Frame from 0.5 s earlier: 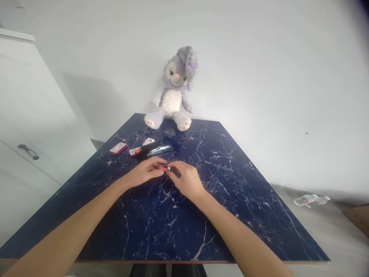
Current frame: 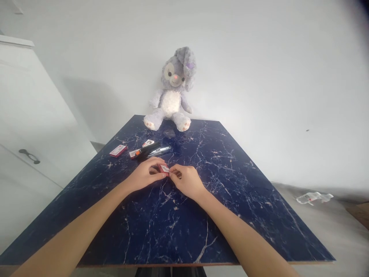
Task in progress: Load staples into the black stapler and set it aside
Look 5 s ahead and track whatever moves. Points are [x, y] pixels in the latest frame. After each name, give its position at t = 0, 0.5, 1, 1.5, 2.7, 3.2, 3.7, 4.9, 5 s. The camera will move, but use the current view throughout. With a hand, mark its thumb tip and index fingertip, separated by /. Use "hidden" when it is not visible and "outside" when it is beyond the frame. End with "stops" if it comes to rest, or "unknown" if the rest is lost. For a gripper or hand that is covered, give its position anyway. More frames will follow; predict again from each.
right hand: [172, 174]/[168, 174] [174, 175]/[172, 175] [176, 170]/[174, 171] [176, 169]/[167, 165] [172, 173]/[169, 173] [175, 166]/[171, 164] [176, 161]/[175, 157] [175, 163]/[174, 162] [176, 163]/[174, 162]

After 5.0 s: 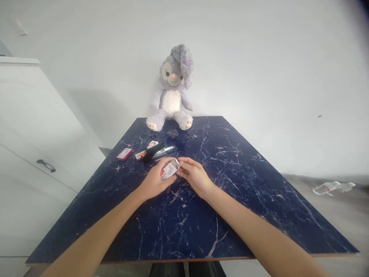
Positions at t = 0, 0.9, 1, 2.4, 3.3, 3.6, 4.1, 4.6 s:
red and white staple box: [170, 169] [169, 171] [169, 170] [170, 162] [174, 174] [174, 163] [171, 161] [170, 160]
left hand: [175, 175]/[174, 159] [174, 177]/[173, 159] [173, 175]/[171, 160] [162, 160]/[164, 158] [172, 170]/[173, 163] [169, 163]/[165, 163] [165, 159]/[162, 159] [163, 157]/[162, 154]
right hand: [180, 161]/[179, 161] [177, 166]/[173, 166] [175, 168]/[171, 164] [179, 162]/[178, 161] [176, 168]/[174, 161] [175, 168]/[178, 161] [181, 159]/[180, 156] [183, 164]/[178, 160]

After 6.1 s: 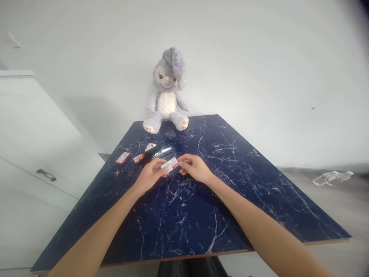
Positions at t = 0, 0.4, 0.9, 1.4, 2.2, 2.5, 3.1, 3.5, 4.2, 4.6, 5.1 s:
black stapler with orange button: [153, 152] [153, 152] [161, 158] [168, 163] [167, 164] [167, 163] [167, 163] [167, 163] [168, 164] [167, 164] [164, 154]
red and white staple box: [170, 165] [165, 175] stops
left hand: [170, 168]/[168, 164] [158, 163]/[158, 162] [154, 163]/[151, 154] [162, 169]/[161, 158] [162, 169]/[161, 158] [162, 169]/[161, 158] [162, 169]/[161, 158] [162, 169]/[161, 158] [162, 169]/[162, 158] [161, 169]/[161, 158] [152, 158]/[151, 150]
right hand: [178, 163]/[177, 164] [185, 160]/[189, 157] [185, 161]/[188, 159] [184, 165]/[185, 162] [184, 166]/[184, 164] [184, 166]/[184, 164] [184, 166]/[184, 164] [188, 154]/[192, 160] [176, 172]/[188, 143] [174, 182]/[184, 146] [172, 177]/[176, 151]

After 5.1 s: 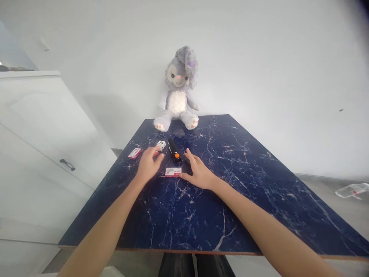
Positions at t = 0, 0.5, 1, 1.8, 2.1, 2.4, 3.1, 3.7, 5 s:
black stapler with orange button: [174, 151] [174, 151] [174, 151] [173, 150] [168, 152] [167, 151] [165, 151] [175, 155] [203, 163]
red and white staple box: [174, 172] [174, 172] [162, 159] [164, 159] hidden hidden hidden hidden hidden
small white printed box: [161, 145] [161, 145] [161, 145] [161, 145] [161, 145] [161, 145] [161, 145] [161, 145] [190, 159]
left hand: [161, 155]/[161, 147] [163, 158]/[164, 153] [168, 161]/[167, 154] [167, 161]/[165, 153] [161, 157]/[161, 154] [157, 157]/[155, 153] [157, 154]/[156, 153] [158, 153]/[156, 146] [189, 186]/[189, 157]
right hand: [181, 175]/[186, 149] [189, 164]/[190, 167] [190, 166]/[191, 167] [179, 163]/[180, 150] [173, 171]/[171, 164] [172, 171]/[168, 164] [180, 173]/[176, 166] [183, 159]/[184, 156] [211, 167]/[215, 164]

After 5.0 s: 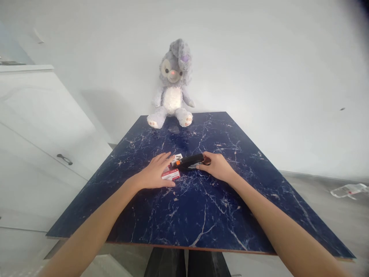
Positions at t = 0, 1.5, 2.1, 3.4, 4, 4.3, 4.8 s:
left hand: [174, 184]/[176, 156] [172, 195]/[181, 174] [173, 192]/[178, 179] [175, 189]/[176, 176] [175, 186]/[178, 173] [175, 191]/[175, 180] [179, 194]/[179, 177]
right hand: [198, 166]/[202, 163] [182, 193]/[185, 182] [181, 193]/[179, 175] [184, 194]/[179, 166] [183, 194]/[179, 160] stops

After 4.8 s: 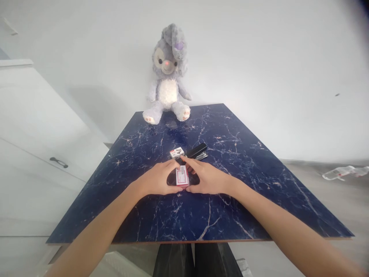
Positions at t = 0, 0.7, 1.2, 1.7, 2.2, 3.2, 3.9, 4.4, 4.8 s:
black stapler with orange button: [196, 152] [196, 152] [193, 155] [192, 158] [184, 166] [184, 167] [188, 162] [225, 134] [241, 129]
small white printed box: [177, 152] [177, 152] [177, 152] [176, 153] [174, 153] [176, 156] [179, 153] [218, 130] [236, 126]
left hand: [182, 190]/[181, 173] [182, 193]/[185, 170] [172, 184]/[177, 160] [175, 181]/[177, 157] [178, 185]/[181, 159] [171, 174]/[173, 150] [178, 180]/[178, 149] [218, 149]/[215, 131] [232, 144]/[226, 125]
right hand: [189, 189]/[180, 155] [191, 188]/[181, 159] [192, 169]/[187, 155] [188, 166]/[189, 158] [187, 185]/[179, 158] [186, 184]/[181, 155] [193, 180]/[189, 145] [223, 148]/[227, 126] [238, 139]/[245, 123]

